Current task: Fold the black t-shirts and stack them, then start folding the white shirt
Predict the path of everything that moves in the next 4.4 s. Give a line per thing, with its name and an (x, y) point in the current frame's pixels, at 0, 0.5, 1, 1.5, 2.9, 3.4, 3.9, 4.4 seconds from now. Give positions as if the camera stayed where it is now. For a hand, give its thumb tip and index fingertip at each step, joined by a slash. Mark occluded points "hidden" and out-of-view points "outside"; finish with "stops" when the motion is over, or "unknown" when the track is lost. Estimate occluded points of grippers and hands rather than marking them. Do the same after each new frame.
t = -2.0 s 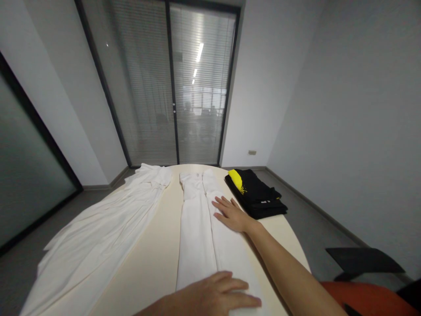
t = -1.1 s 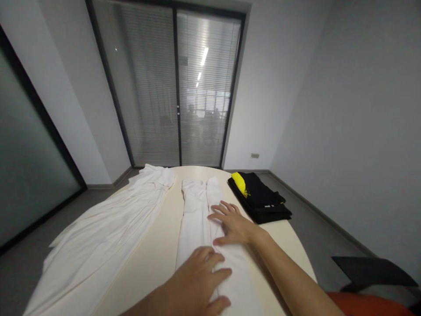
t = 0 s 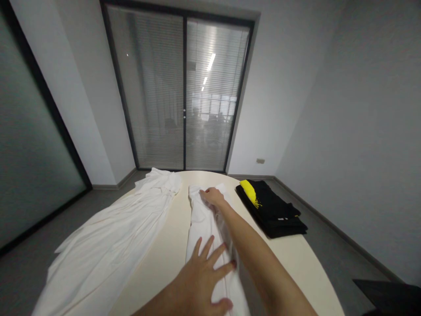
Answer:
white shirt folded lengthwise: (214, 241) (211, 233) (208, 230) (209, 229) (219, 246) (221, 246) (220, 246) (217, 237)
left hand: (230, 312)/(236, 265) (232, 305)/(236, 260) (224, 299)/(233, 260) (227, 304)/(234, 258) (231, 315)/(239, 266) (230, 314)/(239, 271) (228, 295)/(234, 267) (224, 298)/(231, 250)
right hand: (201, 191)/(205, 195) (205, 186)/(207, 182) (193, 189)/(197, 188) (193, 186)/(191, 181) (219, 218)/(220, 214) (219, 210)/(214, 208) (219, 208)/(214, 207) (221, 195)/(221, 190)

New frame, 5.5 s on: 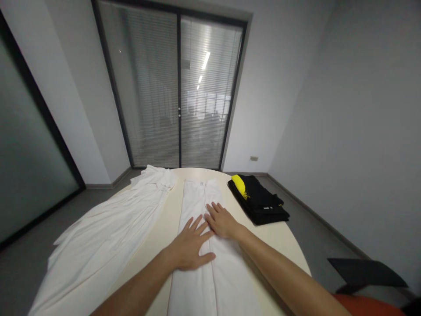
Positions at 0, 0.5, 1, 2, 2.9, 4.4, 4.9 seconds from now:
white shirt folded lengthwise: (208, 235) (206, 223) (206, 210) stops
left hand: (214, 258)/(217, 232) (210, 229)/(213, 211) (210, 213)/(212, 200) (194, 236)/(200, 225) (195, 262)/(193, 258) (194, 229)/(196, 228) (194, 229)/(195, 228)
right hand: (207, 220)/(205, 212) (205, 201)/(205, 196) (206, 189)/(207, 185) (207, 242)/(201, 231) (211, 300)/(207, 290) (234, 260)/(227, 252) (234, 287)/(227, 256)

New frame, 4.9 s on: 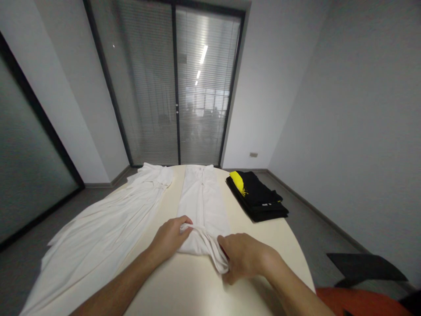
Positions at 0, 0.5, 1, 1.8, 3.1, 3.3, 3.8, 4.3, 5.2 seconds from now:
white shirt folded lengthwise: (203, 211) (203, 209) (202, 207) (205, 233) (205, 245) (205, 240) (203, 261) (203, 259) (202, 258)
left hand: (189, 228)/(191, 227) (189, 224)/(191, 224) (188, 216)/(190, 213) (186, 260)/(197, 246) (191, 226)/(199, 219) (191, 219)/(196, 212) (182, 260)/(193, 252) (184, 223)/(189, 210) (182, 215)/(182, 204)
right hand: (229, 288)/(223, 256) (230, 238)/(221, 236) (216, 219)/(214, 217) (227, 261)/(223, 257) (216, 228)/(213, 226) (215, 221)/(213, 220) (218, 266)/(216, 260) (216, 221)/(212, 218) (219, 216)/(216, 210)

